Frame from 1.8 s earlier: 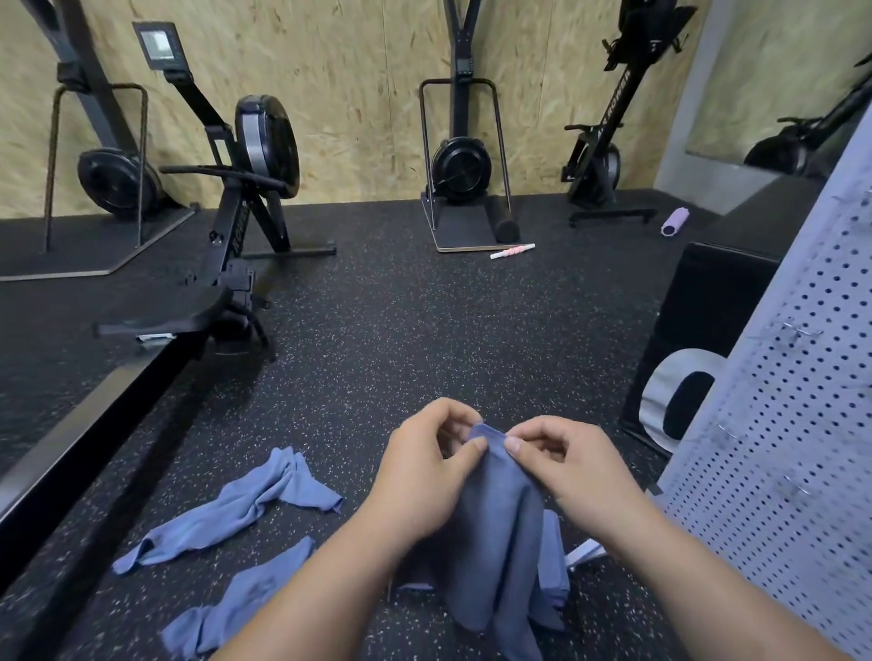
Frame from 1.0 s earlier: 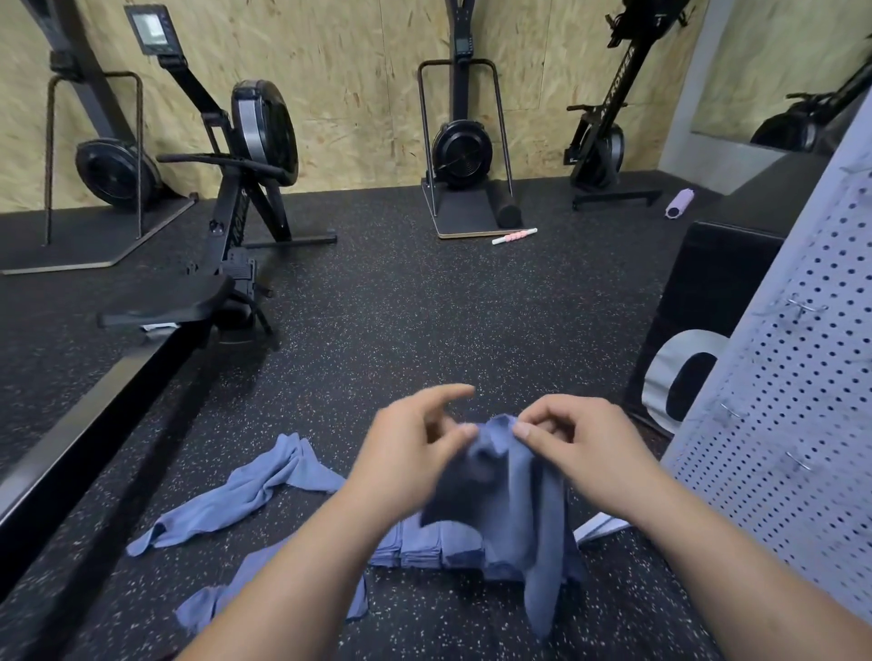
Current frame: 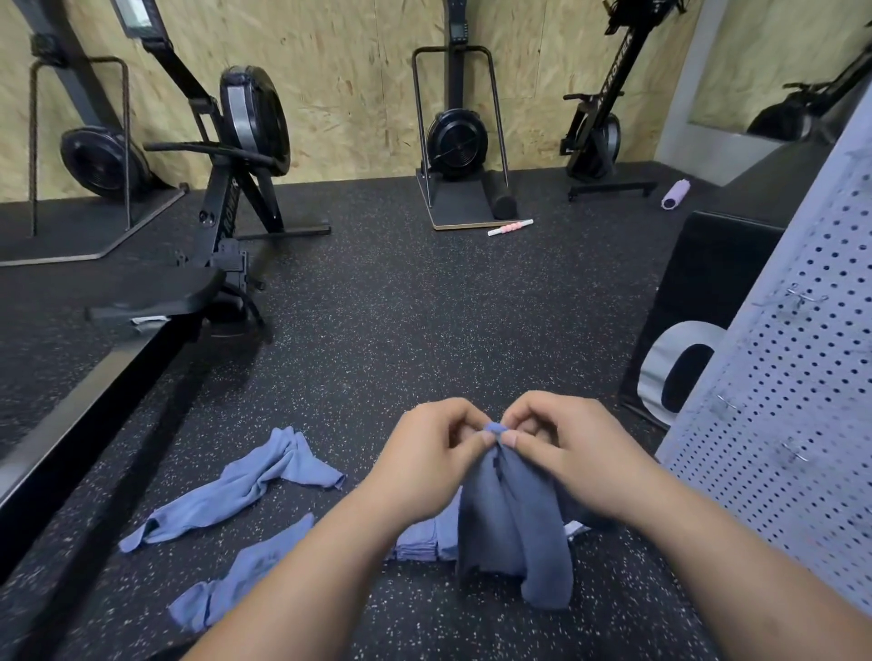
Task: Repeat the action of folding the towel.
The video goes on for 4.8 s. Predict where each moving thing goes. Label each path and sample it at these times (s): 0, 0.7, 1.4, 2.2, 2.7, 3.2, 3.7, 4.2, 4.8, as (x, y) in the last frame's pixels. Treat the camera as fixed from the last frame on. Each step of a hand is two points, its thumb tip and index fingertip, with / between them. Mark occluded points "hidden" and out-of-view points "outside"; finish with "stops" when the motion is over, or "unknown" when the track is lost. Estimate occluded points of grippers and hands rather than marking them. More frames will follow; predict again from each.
blue towel: (512, 518) (479, 415) (490, 508) (515, 525) (475, 464) (448, 427) (494, 426) (522, 428) (500, 448)
left hand: (490, 433)/(491, 436) (371, 366)/(374, 362) (474, 406)/(476, 372) (495, 431)/(498, 415) (402, 371)/(402, 375) (365, 347)/(370, 352) (377, 387)/(376, 392) (366, 379)/(368, 384) (414, 386)/(406, 389)
right hand: (506, 438)/(510, 439) (580, 389)/(573, 390) (508, 421)/(500, 421) (508, 427)/(515, 436) (537, 431)/(546, 431) (577, 415)/(598, 428) (611, 366)/(612, 360) (613, 345)/(599, 366) (597, 367)/(594, 380)

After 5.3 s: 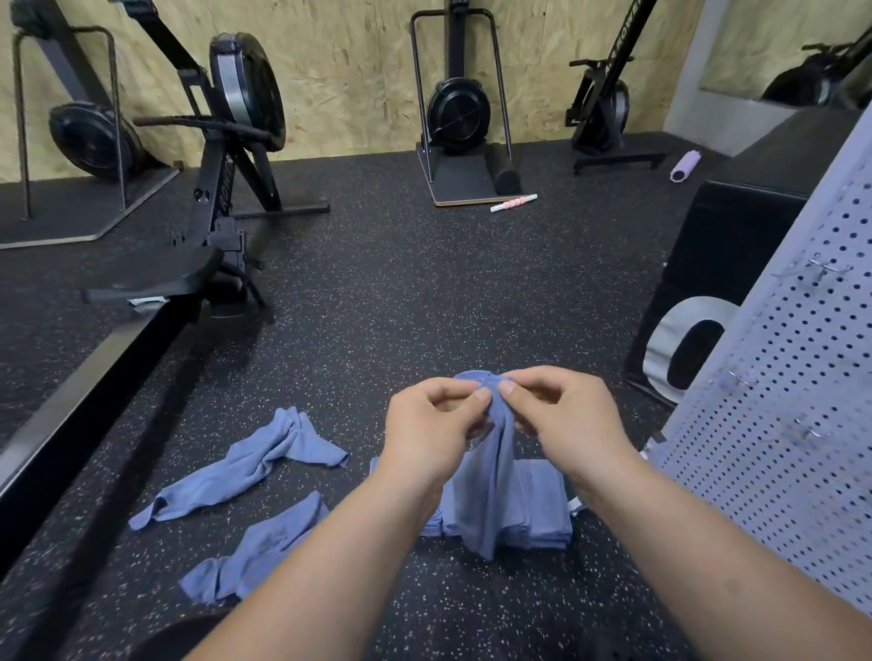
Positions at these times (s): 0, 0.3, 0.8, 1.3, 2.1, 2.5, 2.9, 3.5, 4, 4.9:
blue towel: (484, 466) (488, 470) (493, 466) (499, 451) (494, 456) (513, 469) (484, 413) (487, 403) (480, 393) (511, 469)
left hand: (484, 394)/(483, 394) (483, 397)/(480, 398) (475, 402)/(486, 403) (439, 374)/(441, 378) (437, 384)/(443, 368) (488, 381)/(492, 375) (412, 336)/(416, 334) (358, 342)/(365, 338) (353, 334)/(360, 331) (498, 394)/(510, 372)
right hand: (504, 387)/(500, 382) (496, 390)/(491, 389) (506, 397)/(504, 393) (557, 386)/(550, 384) (537, 398)/(541, 397) (515, 449)/(511, 410) (542, 476)/(562, 454) (593, 380)/(608, 391) (586, 405)/(604, 403) (537, 427)/(541, 420)

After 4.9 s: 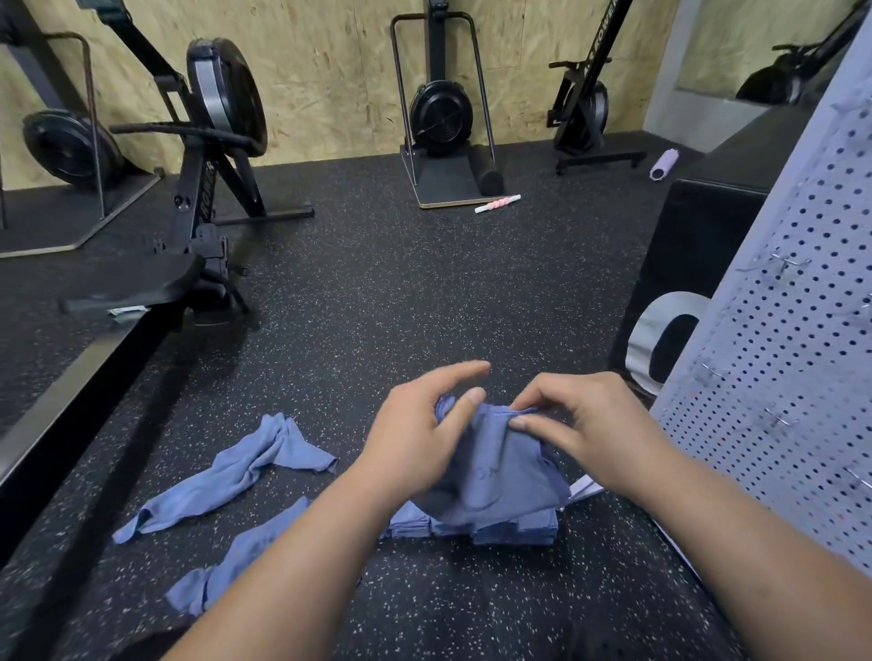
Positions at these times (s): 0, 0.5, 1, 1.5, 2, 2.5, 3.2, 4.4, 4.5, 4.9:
blue towel: (488, 466) (475, 479) (473, 472) (486, 435) (516, 410) (500, 394) (496, 408) (494, 388) (496, 397) (503, 419)
left hand: (474, 393)/(486, 371) (480, 415)/(479, 422) (475, 405)/(474, 411) (443, 368)/(438, 377) (439, 415)/(429, 394) (371, 337)/(368, 339) (371, 367)/(363, 344) (378, 358)/(361, 399) (381, 360)/(363, 399) (420, 398)/(417, 407)
right hand: (512, 424)/(516, 417) (507, 435)/(523, 428) (509, 427)/(515, 422) (540, 399)/(556, 397) (618, 336)/(617, 344) (606, 323)/(611, 334) (595, 364)/(587, 329) (590, 367)/(590, 367) (589, 373)/(589, 377) (569, 387)/(585, 390)

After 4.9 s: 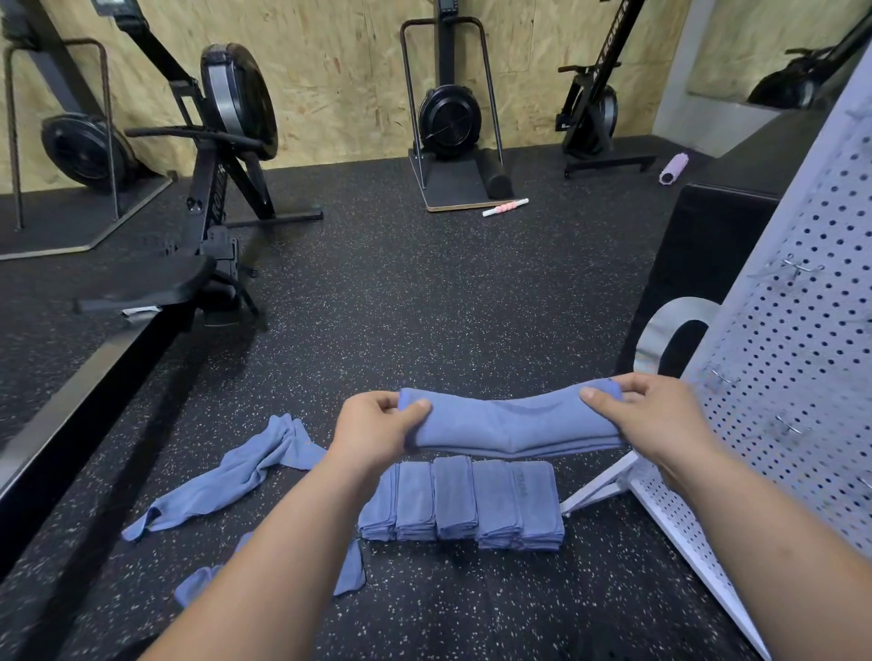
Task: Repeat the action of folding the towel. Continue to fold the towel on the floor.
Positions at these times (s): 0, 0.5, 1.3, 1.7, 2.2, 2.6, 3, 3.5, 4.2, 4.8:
blue towel: (511, 423) (481, 382) (486, 484) (452, 496) (414, 485) (418, 486) (415, 496) stops
blue towel: (347, 570) (347, 570) (347, 570) (347, 570) (347, 570) (347, 570) (347, 570) (347, 570) (244, 495) outside
left hand: (428, 401)/(425, 410) (473, 393)/(456, 400) (471, 491)/(446, 452) (440, 511)/(438, 470) (394, 504)/(398, 464) (400, 509)/(406, 470) (409, 504)/(404, 470) (350, 548)/(344, 517) (289, 593)/(298, 585) (297, 486)/(289, 492)
right hand: (578, 392)/(593, 395) (503, 426)/(476, 408) (491, 488)/(487, 434) (458, 508)/(457, 476) (424, 497)/(420, 467) (423, 509)/(424, 478) (427, 516)/(423, 484) (417, 518)/(411, 490) (387, 569)/(372, 545) (356, 530)/(363, 492)

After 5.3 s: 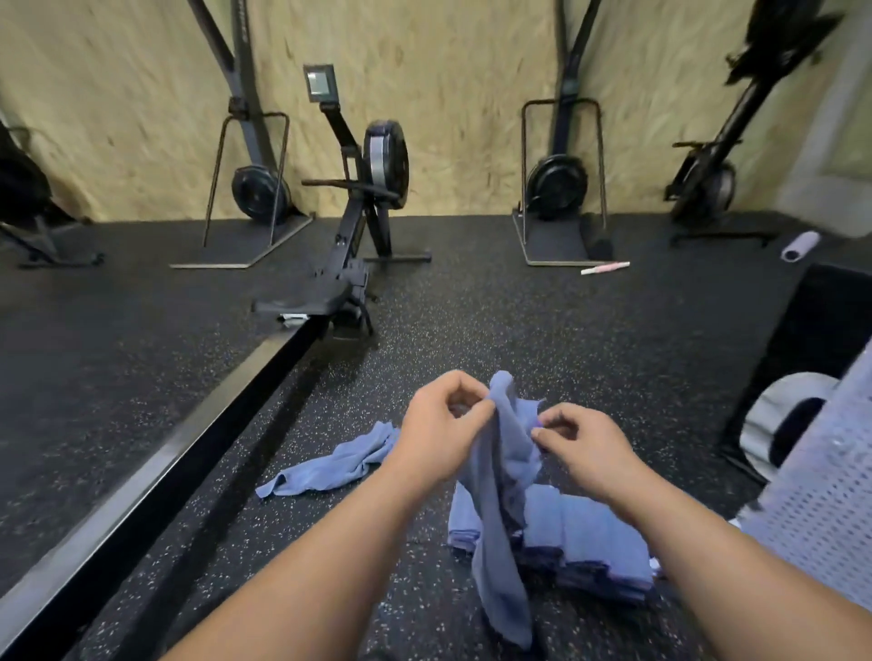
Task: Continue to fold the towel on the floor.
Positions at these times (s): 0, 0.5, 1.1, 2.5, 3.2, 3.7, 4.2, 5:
blue towel: (501, 491) (609, 516) (581, 521) (584, 496) (594, 482) (557, 450) (563, 431) (566, 453)
left hand: (485, 408)/(486, 406) (578, 407)/(562, 369) (558, 425)/(561, 418) (568, 425)/(569, 430) (577, 430)/(578, 429) (507, 378)/(508, 385) (493, 377)/(495, 375) (541, 396)/(541, 379)
right hand: (535, 436)/(537, 438) (637, 368)/(633, 363) (575, 425)/(570, 422) (583, 429)/(589, 434) (581, 427)/(582, 426) (633, 412)/(635, 416) (646, 381)/(640, 378) (615, 396)/(612, 389)

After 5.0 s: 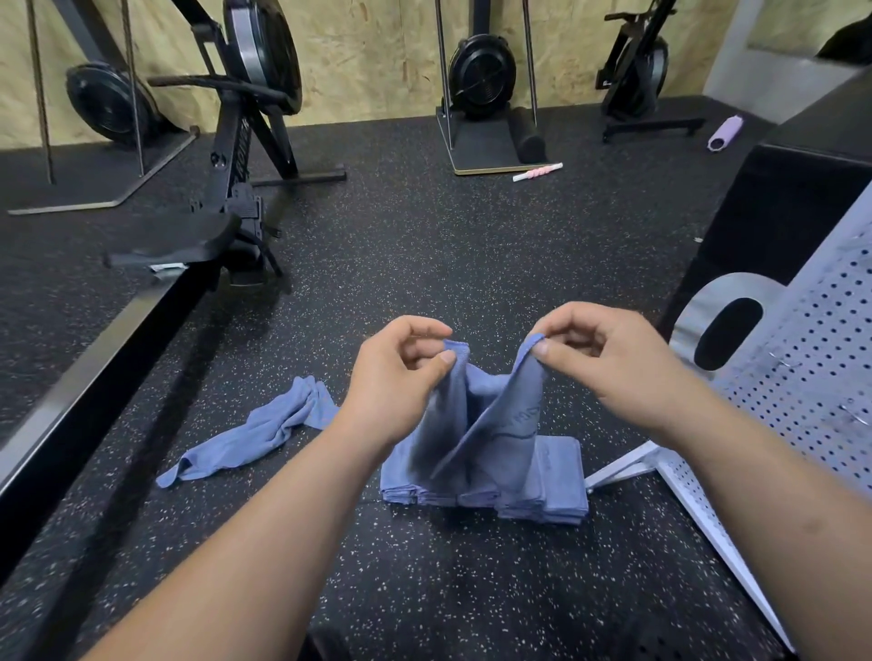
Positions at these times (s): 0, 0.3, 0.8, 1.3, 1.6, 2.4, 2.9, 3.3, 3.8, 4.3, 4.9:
blue towel: (484, 423) (488, 448) (486, 453) (497, 457) (466, 430) (452, 398) (500, 379) (496, 376) (512, 372) (508, 427) (482, 395)
left hand: (448, 357)/(446, 336) (469, 363)/(471, 340) (482, 369)/(482, 354) (485, 377)/(487, 380) (386, 315)/(394, 318) (361, 302)/(370, 294) (377, 338)/(380, 340) (342, 332)/(344, 331) (367, 310)/(368, 310) (419, 353)/(415, 360) (474, 360)/(472, 359)
right hand: (537, 352)/(532, 345) (501, 377)/(502, 370) (499, 382)/(497, 377) (497, 393)/(501, 392) (529, 376)/(536, 373) (573, 374)/(574, 370) (620, 321)/(619, 309) (604, 328)/(599, 333) (637, 279)/(625, 292) (580, 333)/(579, 343) (494, 356)/(492, 353)

